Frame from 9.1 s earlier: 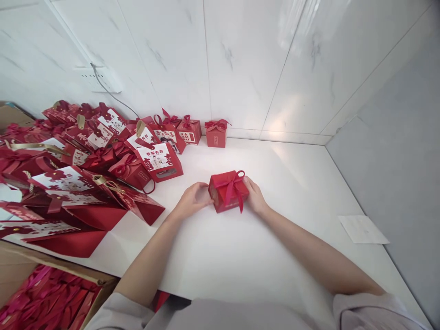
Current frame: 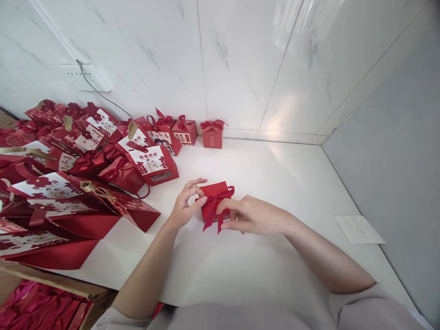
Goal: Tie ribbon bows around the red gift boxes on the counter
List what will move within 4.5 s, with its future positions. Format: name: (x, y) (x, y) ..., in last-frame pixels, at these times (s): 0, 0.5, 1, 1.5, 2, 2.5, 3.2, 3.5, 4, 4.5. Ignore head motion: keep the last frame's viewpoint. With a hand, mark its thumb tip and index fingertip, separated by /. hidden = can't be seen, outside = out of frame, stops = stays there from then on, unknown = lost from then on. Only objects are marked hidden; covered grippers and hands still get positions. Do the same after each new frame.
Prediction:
small red gift box with ribbon bow: (216, 202) (210, 203) (210, 204) (211, 204) (212, 204) (214, 205) (211, 207) stops
left hand: (206, 197)/(203, 202) (202, 191)/(192, 201) (208, 197)/(206, 199) (208, 198)/(206, 200) (208, 199)/(208, 201) (209, 201)/(209, 202) (197, 197)/(196, 202) (201, 211)/(197, 206) (198, 201)/(199, 202) (204, 207)/(201, 212)
right hand: (224, 220)/(223, 215) (223, 209)/(239, 211) (231, 202)/(232, 205) (242, 192)/(233, 195) (225, 198)/(234, 205) (229, 202)/(237, 206) (242, 196)/(241, 202) (227, 184)/(220, 189) (225, 191)/(218, 196) (224, 194)/(219, 201)

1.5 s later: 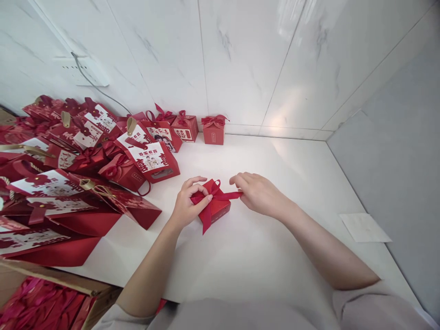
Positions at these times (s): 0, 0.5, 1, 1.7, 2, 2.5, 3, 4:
left hand: (209, 195)/(208, 198) (209, 197)/(209, 198) (210, 199)/(210, 200) (198, 195)/(197, 200) (202, 209)/(198, 204) (199, 199)/(200, 200) (206, 205)/(202, 210) (201, 197)/(192, 210)
right hand: (244, 189)/(235, 192) (227, 196)/(236, 203) (231, 199)/(239, 204) (244, 194)/(243, 200) (229, 182)/(222, 187) (227, 189)/(220, 194) (225, 192)/(220, 199) (224, 197)/(222, 206)

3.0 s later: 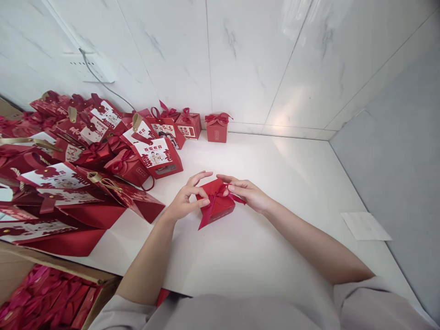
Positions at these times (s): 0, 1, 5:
small red gift box with ribbon bow: (216, 201) (215, 202) (237, 211)
left hand: (210, 199)/(206, 204) (205, 192)/(196, 204) (234, 205)/(224, 199)

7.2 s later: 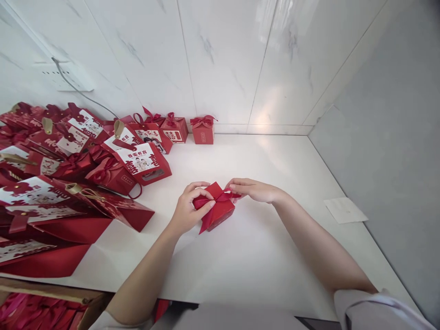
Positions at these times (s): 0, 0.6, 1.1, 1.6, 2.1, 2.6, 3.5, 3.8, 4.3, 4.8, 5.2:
small red gift box with ribbon bow: (215, 205) (210, 198) (211, 198) (211, 198) (211, 197) (209, 196) (207, 195) (208, 194) (208, 195) stops
left hand: (212, 201)/(212, 199) (206, 195)/(205, 197) (188, 184)/(186, 183) (204, 209)/(203, 226) (198, 207)/(195, 223) (200, 210)/(195, 225) (194, 204)/(195, 222) (201, 204)/(197, 219) (203, 209)/(195, 221) (196, 199)/(192, 193) (201, 199)/(197, 201)
right hand: (230, 186)/(228, 193) (229, 215)/(239, 219) (242, 203)/(241, 206) (227, 189)/(216, 185) (222, 181)/(210, 173) (219, 186)/(213, 172) (219, 190)/(209, 175) (222, 184)/(210, 173) (222, 184)/(211, 175) (228, 182)/(220, 184) (228, 191)/(229, 208)

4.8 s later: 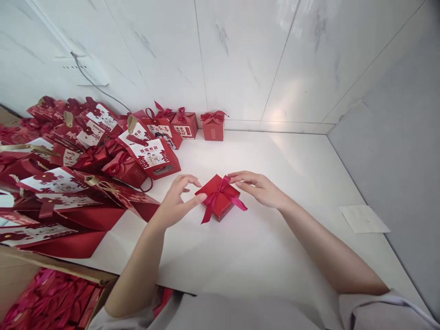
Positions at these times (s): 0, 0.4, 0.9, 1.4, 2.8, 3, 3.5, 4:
left hand: (204, 198)/(201, 191) (209, 197)/(205, 199) (205, 191)/(201, 194) (203, 188)/(200, 201) (214, 200)/(205, 201) (215, 201)/(208, 200) (209, 193)/(205, 200) (204, 186)/(196, 200)
right hand: (238, 182)/(229, 183) (237, 192)/(236, 208) (236, 199)/(237, 208) (240, 194)/(241, 197) (223, 186)/(229, 185) (224, 187)/(230, 187) (223, 182)/(233, 192) (223, 182)/(233, 192)

